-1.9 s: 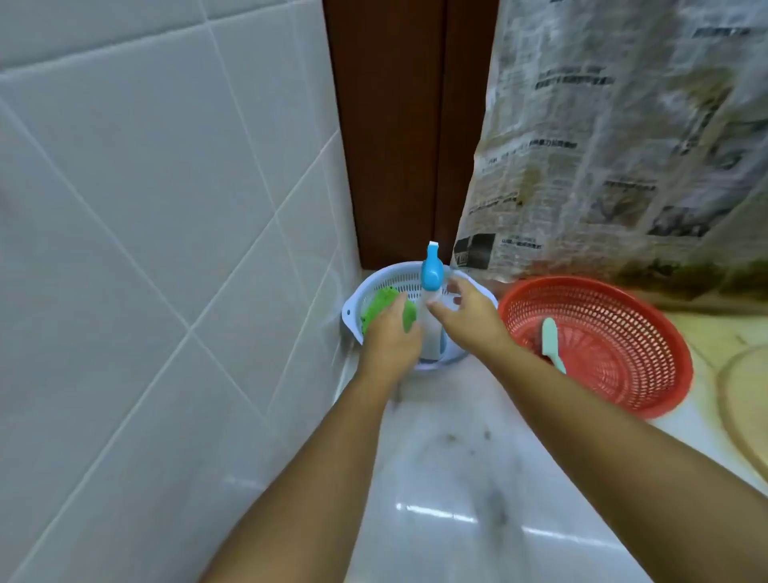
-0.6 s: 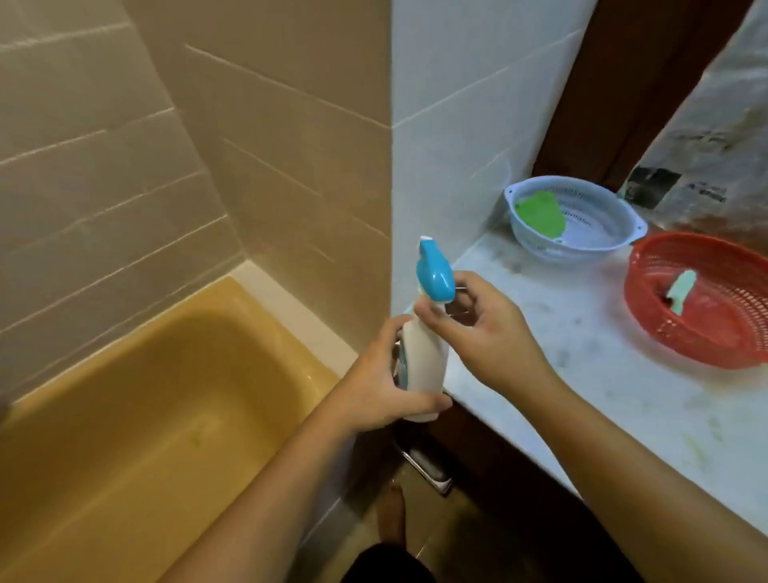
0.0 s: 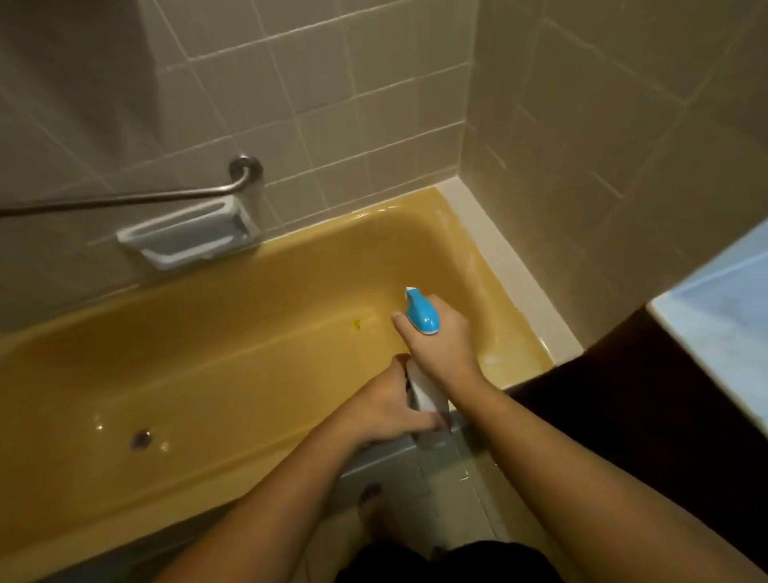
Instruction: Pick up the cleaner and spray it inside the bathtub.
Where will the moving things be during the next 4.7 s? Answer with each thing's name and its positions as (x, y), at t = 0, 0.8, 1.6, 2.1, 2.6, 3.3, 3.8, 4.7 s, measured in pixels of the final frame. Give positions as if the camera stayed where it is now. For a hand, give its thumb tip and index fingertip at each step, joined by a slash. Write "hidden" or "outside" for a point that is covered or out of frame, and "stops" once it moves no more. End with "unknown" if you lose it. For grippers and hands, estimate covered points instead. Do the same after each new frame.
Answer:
white spray bottle with blue trigger head: (426, 373) (354, 413) (361, 441) (360, 457) (343, 484) (204, 535) (186, 518) (220, 451)
left hand: (449, 424)/(424, 367) (359, 434)/(352, 418) (360, 462)/(355, 438) (362, 476)/(355, 449) (356, 504)/(340, 475) (203, 559)/(209, 527) (175, 552)/(187, 510) (217, 467)/(222, 449)
right hand: (397, 315)/(414, 327) (333, 359)/(345, 371) (341, 385)/(353, 395) (330, 399)/(346, 410) (302, 424)/(320, 434) (184, 468)/(198, 480) (172, 451)/(187, 457) (198, 404)/(210, 407)

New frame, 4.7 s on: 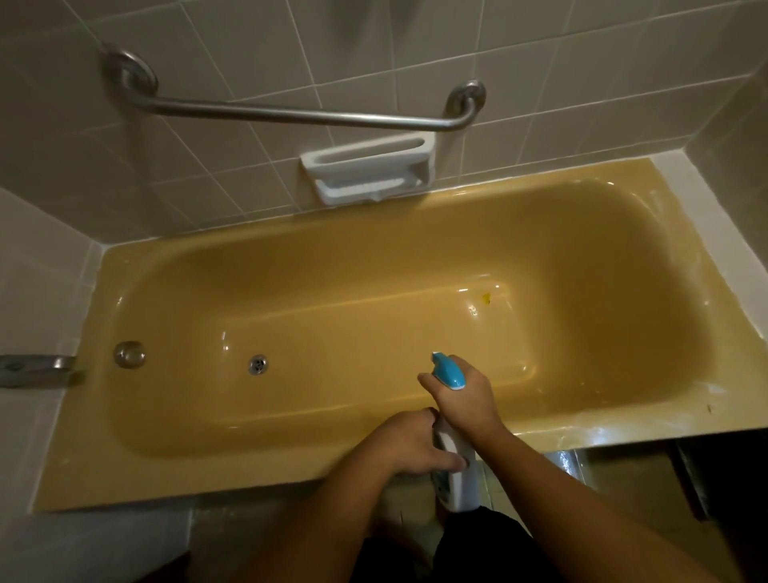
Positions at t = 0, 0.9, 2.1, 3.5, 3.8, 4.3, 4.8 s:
white spray bottle with blue trigger head: (452, 438) (184, 488) (166, 498) (442, 450) (470, 483) (651, 576) outside
left hand: (467, 461)/(447, 433) (195, 509)/(209, 478) (164, 523)/(193, 479) (442, 476)/(439, 428) (462, 519)/(477, 450) outside/(648, 543) outside
right hand: (425, 378)/(435, 383) (168, 430)/(186, 438) (165, 426)/(183, 440) (450, 368)/(457, 387) (492, 389)/(497, 409) (668, 480)/(693, 476) outside

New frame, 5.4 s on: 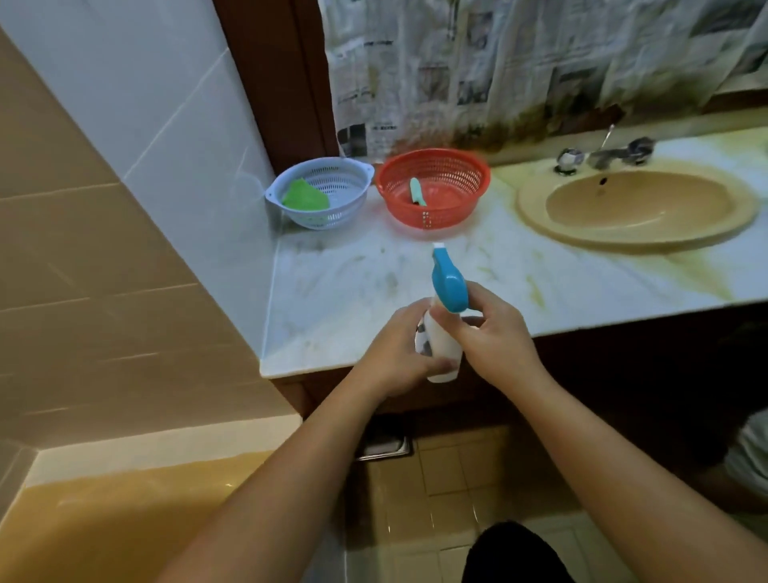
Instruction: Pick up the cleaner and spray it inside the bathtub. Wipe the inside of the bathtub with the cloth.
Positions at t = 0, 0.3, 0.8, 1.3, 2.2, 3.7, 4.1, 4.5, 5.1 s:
white spray bottle with blue trigger head: (444, 325) (481, 281) (506, 266) (493, 275) (502, 279) (502, 279) (502, 279) (502, 279) hidden
green cleaning cloth: (305, 196) (305, 196) (305, 196) (305, 196) (305, 196) (320, 155) (333, 266) (287, 436) outside
left hand: (461, 362)/(448, 300) (499, 304)/(488, 259) (528, 284)/(518, 243) (518, 287)/(497, 246) (361, 251)/(356, 233) (299, 137)/(291, 126) (302, 234)/(270, 225) (201, 399)/(181, 413) outside
right hand: (437, 304)/(438, 285) (483, 255)/(483, 238) (518, 239)/(515, 223) (518, 271)/(518, 249) (381, 246)/(370, 232) (311, 99)/(314, 105) (329, 200)/(334, 195) (289, 412)/(251, 367) outside

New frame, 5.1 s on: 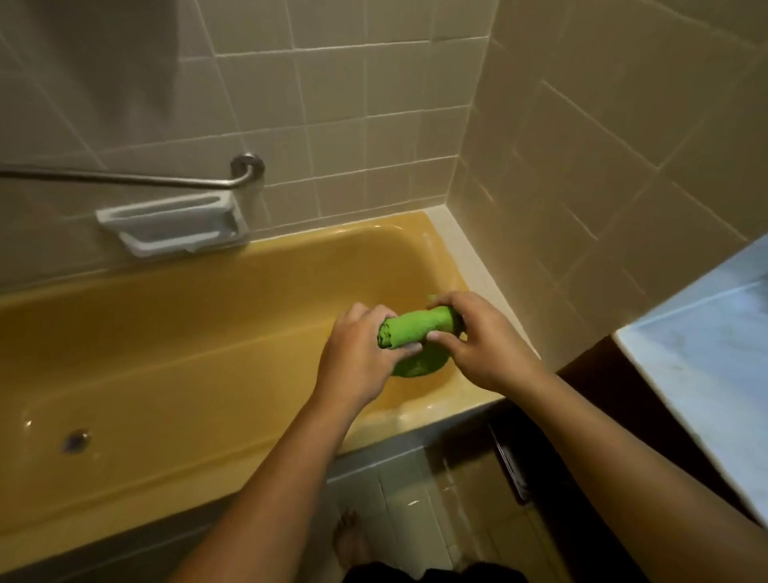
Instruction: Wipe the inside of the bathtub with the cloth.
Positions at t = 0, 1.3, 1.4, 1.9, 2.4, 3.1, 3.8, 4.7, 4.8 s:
green cleaning cloth: (419, 338) (408, 393) (404, 394) (405, 390) (380, 413) (365, 418) (357, 421) (372, 413) (365, 415)
left hand: (418, 344)/(398, 324) (379, 404)/(386, 407) (378, 410)/(383, 419) (375, 414)/(373, 421) (360, 423)/(355, 426) (349, 429)/(346, 429) (341, 430)/(340, 432) stops
right hand: (427, 334)/(429, 306) (413, 389)/(399, 383) (402, 386)/(398, 389) (401, 392)/(398, 388) (381, 405)/(372, 407) (367, 410)/(359, 414) (360, 412)/(349, 415) (369, 411)/(366, 410) (362, 415)/(361, 411)

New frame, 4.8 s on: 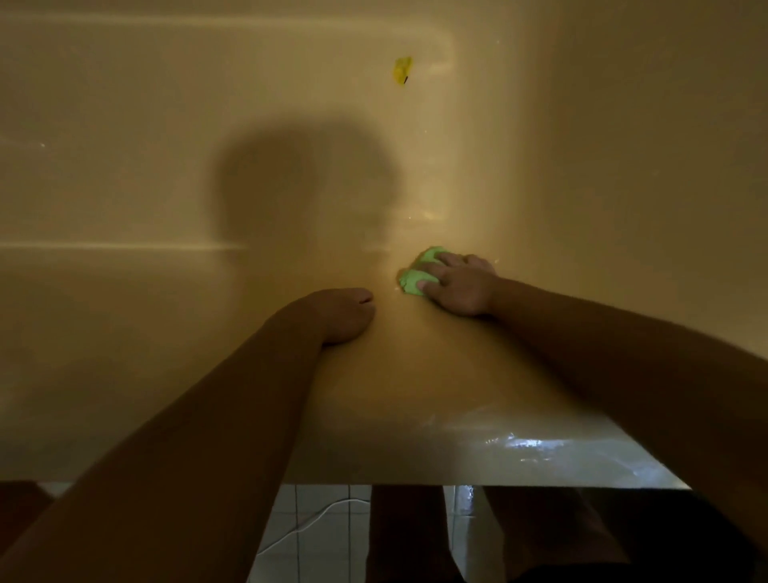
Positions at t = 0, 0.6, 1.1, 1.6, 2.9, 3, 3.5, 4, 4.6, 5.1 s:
green cleaning cloth: (422, 274) (407, 276) (468, 306) (401, 344) (380, 278) (360, 289) (377, 285) (323, 334) (299, 345) (287, 318)
left hand: (371, 300)/(369, 289) (348, 300)/(346, 288) (352, 300)/(351, 287) (362, 305)/(359, 292) (323, 302)/(322, 288) (322, 299)/(322, 287) (320, 300)/(320, 287) (302, 299)/(302, 288) (259, 339)/(267, 316) (250, 337)/(258, 311)
right hand: (418, 283)/(417, 264) (405, 287)/(399, 268) (474, 316)/(456, 291) (410, 355)/(384, 325) (377, 290)/(378, 269) (358, 300)/(354, 277) (373, 299)/(371, 276) (327, 341)/(307, 315) (312, 360)/(285, 325) (286, 330)/(277, 303)

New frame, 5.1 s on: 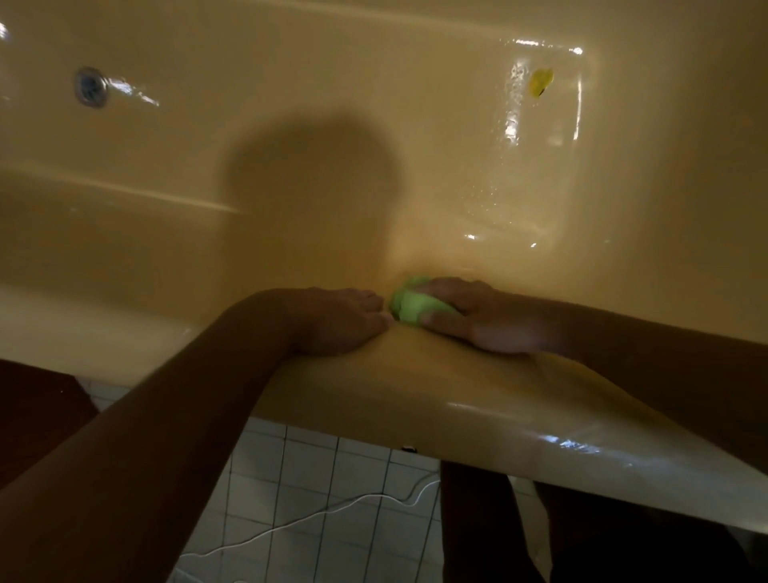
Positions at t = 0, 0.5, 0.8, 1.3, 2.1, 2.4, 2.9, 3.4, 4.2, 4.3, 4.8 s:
green cleaning cloth: (418, 303) (426, 264) (405, 332) (376, 297) (353, 331) (356, 264) (359, 271) (322, 295) (314, 260) (259, 270) (304, 251)
left hand: (391, 314)/(386, 292) (364, 302)/(367, 285) (352, 291)/(354, 283) (340, 294)/(337, 289) (275, 320)/(272, 336) (259, 316)/(257, 331) (218, 310)/(219, 325) (191, 302)/(193, 320) (183, 304)/(185, 316) (171, 301)/(176, 317) (147, 294)/(156, 311)
right hand: (421, 314)/(405, 287) (421, 278)/(421, 260) (420, 359)/(387, 315) (377, 305)/(365, 284) (369, 346)/(340, 311) (354, 274)/(353, 258) (349, 281)/(346, 264) (332, 305)/(313, 286) (311, 267)/(309, 251) (255, 275)/(253, 260) (298, 262)/(299, 246)

